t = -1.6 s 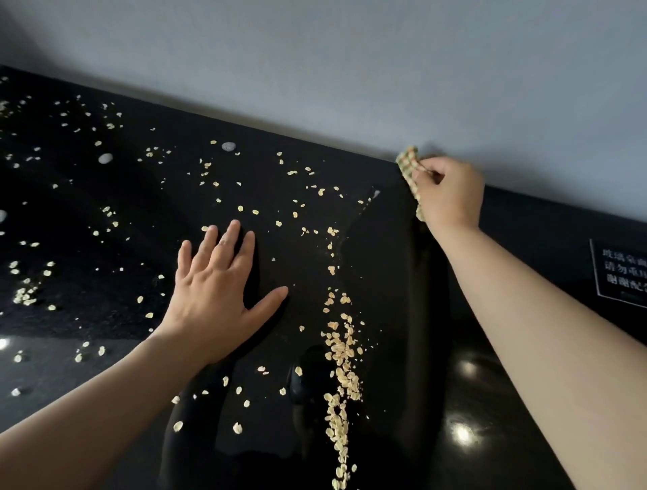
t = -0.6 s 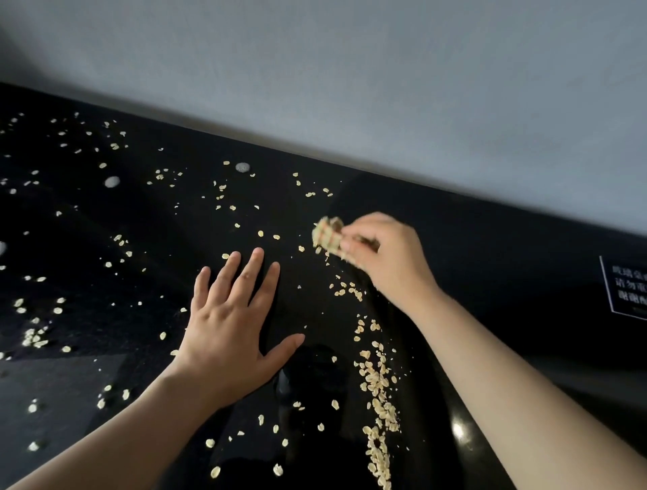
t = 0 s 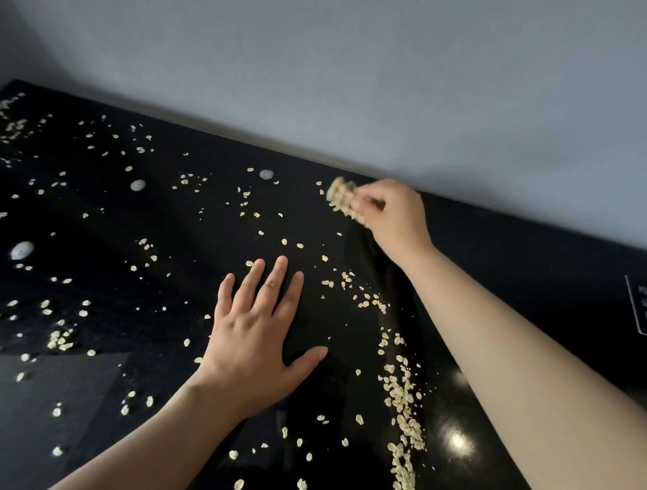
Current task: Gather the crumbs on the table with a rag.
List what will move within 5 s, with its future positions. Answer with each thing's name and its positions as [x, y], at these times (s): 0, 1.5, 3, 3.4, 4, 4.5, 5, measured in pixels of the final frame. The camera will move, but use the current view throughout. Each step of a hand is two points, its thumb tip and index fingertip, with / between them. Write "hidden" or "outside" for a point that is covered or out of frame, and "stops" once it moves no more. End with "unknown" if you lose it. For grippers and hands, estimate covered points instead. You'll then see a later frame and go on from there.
beige checkered rag: [345, 199] [305, 167] [256, 149] [216, 252] [244, 219] [213, 136] [169, 189]
oat flake crumbs: [354, 338] [354, 338] [354, 338] [240, 297] [228, 294] stops
left hand: [324, 350]/[295, 284] [276, 311]/[237, 233] [204, 313]/[162, 251] [203, 313]/[161, 248] [132, 308]/[91, 228] [82, 254]/[48, 166] [74, 253]/[50, 172]
right hand: [357, 202]/[351, 201] [316, 168]/[309, 168] [266, 147]/[262, 150] [228, 249]/[220, 241] [252, 212]/[245, 205] [220, 128]/[217, 127] [181, 186]/[169, 175]

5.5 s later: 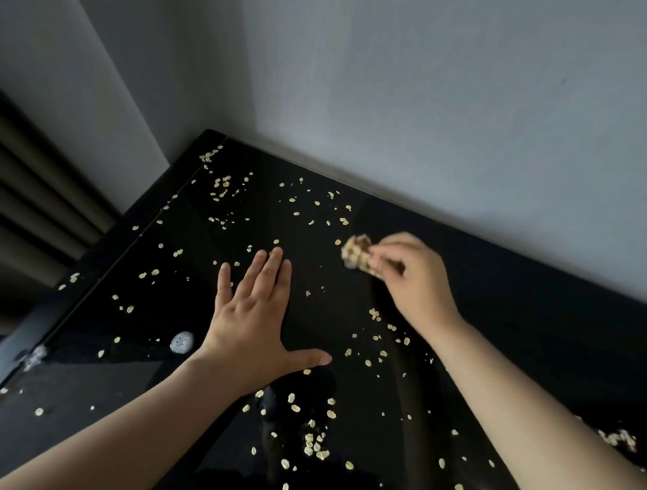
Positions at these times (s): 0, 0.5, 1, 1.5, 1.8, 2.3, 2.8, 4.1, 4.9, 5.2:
beige checkered rag: [360, 256] [374, 203] [334, 264] [327, 176] [296, 244] [287, 166] [270, 215] [203, 224] [189, 171] [193, 163]
oat flake crumbs: [349, 349] [349, 349] [342, 342] [311, 300] [298, 302] [288, 292] [288, 292] [226, 265] [205, 262] [189, 253]
left hand: [335, 353]/[284, 248] [337, 353]/[285, 246] [302, 329]/[279, 266] [242, 304]/[206, 213] [223, 301]/[191, 215] [225, 307]/[193, 218] [228, 309]/[199, 233] [138, 288]/[115, 207] [129, 285]/[107, 207] [136, 290]/[111, 208]
right hand: [374, 259]/[368, 253] [386, 200]/[378, 194] [346, 271]/[339, 262] [341, 176]/[336, 170] [309, 248]/[302, 240] [298, 163]/[295, 161] [283, 216]/[275, 205] [216, 225]/[207, 218] [198, 173]/[193, 168] [200, 160]/[192, 151]

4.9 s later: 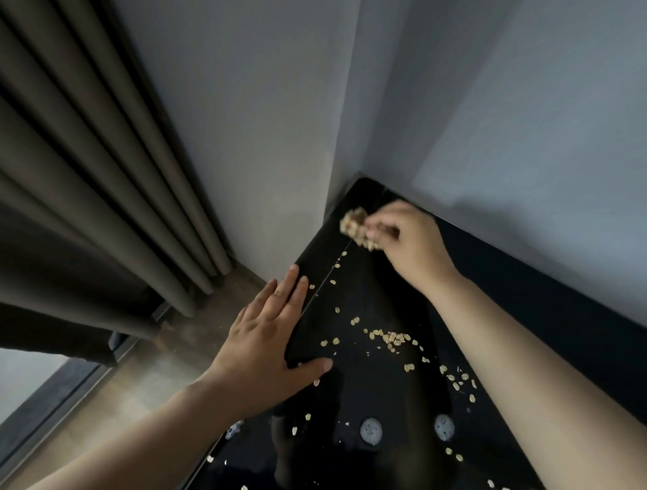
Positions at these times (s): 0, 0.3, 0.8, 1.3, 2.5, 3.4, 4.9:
beige checkered rag: [358, 228] [376, 227] [353, 249] [356, 196] [343, 374] [290, 338] [356, 402]
oat flake crumbs: [389, 340] [392, 339] [392, 339] [392, 339] [381, 406] [387, 436] [507, 438]
left hand: [329, 364]/[304, 272] [335, 371]/[304, 272] [337, 372]/[303, 271] [337, 370]/[303, 270] [263, 436]/[241, 328] [240, 439]/[228, 366] [301, 468]/[245, 338]
right hand: [368, 231]/[362, 225] [385, 226]/[377, 214] [365, 251]/[358, 243] [366, 195]/[363, 187] [362, 372]/[344, 369] [308, 340]/[295, 329] [376, 405]/[359, 401]

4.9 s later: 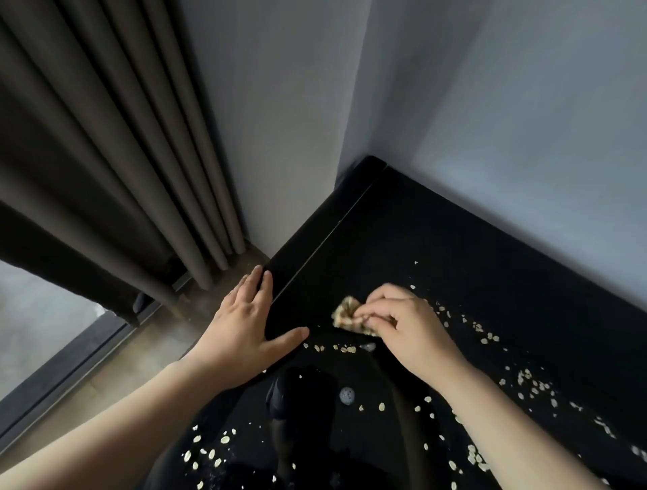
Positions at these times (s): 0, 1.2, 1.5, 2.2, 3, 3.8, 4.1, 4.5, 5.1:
beige checkered rag: [352, 316] [361, 330] [273, 297] [249, 298] [245, 389] [197, 359] [165, 396] [169, 363] outside
oat flake crumbs: [475, 364] [492, 377] [465, 365] [465, 365] [465, 365] [465, 365] [445, 379] [383, 447] [363, 475]
left hand: [309, 332]/[268, 262] [328, 422]/[283, 335] [228, 426]/[185, 340] [180, 427]/[171, 350] [162, 439]/[166, 363] [133, 460]/[135, 417] outside/[111, 428] outside/[85, 471] outside
right hand: [368, 320]/[354, 315] [374, 329]/[362, 323] [288, 297]/[278, 290] [264, 297]/[253, 293] [265, 383]/[242, 390] [211, 353]/[199, 355] [188, 399]/[172, 398] [188, 363]/[173, 359] [145, 488]/outside

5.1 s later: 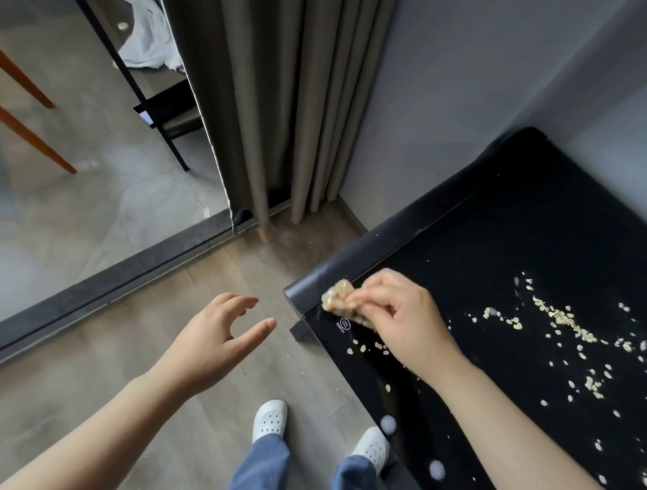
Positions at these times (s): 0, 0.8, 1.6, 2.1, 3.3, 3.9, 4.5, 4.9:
beige checkered rag: [342, 301] [370, 218] [390, 309] [369, 326] [380, 304] [393, 354] [389, 355] [403, 391]
oat flake crumbs: [564, 328] [552, 323] [571, 334] [586, 376] stops
left hand: [273, 322]/[262, 296] [265, 305]/[257, 281] [318, 294]/[304, 269] [320, 282]/[321, 261] [332, 290]/[351, 263] [335, 296]/[350, 264] [323, 287]/[350, 263] [326, 290]/[350, 262]
right hand: [360, 304]/[346, 304] [382, 224]/[371, 215] [405, 314]/[392, 310] [381, 325]/[382, 315] [382, 304]/[385, 301] [403, 354]/[408, 347] [399, 355]/[404, 349] [410, 394]/[418, 388]

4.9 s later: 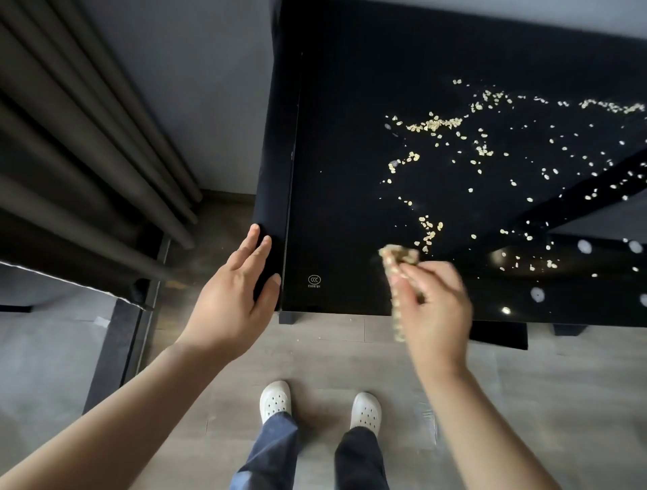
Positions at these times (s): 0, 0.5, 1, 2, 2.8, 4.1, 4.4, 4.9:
beige checkered rag: [395, 278] [321, 223] [399, 214] [327, 164] [350, 133] [409, 163] [393, 209] [444, 232]
left hand: [274, 273]/[268, 234] [272, 262]/[266, 239] [301, 230]/[289, 206] [281, 187]/[273, 152] [318, 160]/[308, 122] [331, 158]/[305, 122] [341, 179]/[320, 137] [385, 233]/[373, 188]
right hand: [401, 274]/[402, 265] [322, 222]/[324, 217] [405, 206]/[404, 195] [327, 153]/[328, 145] [351, 121]/[351, 119] [418, 153]/[419, 143] [399, 197]/[398, 192] [457, 222]/[452, 219]

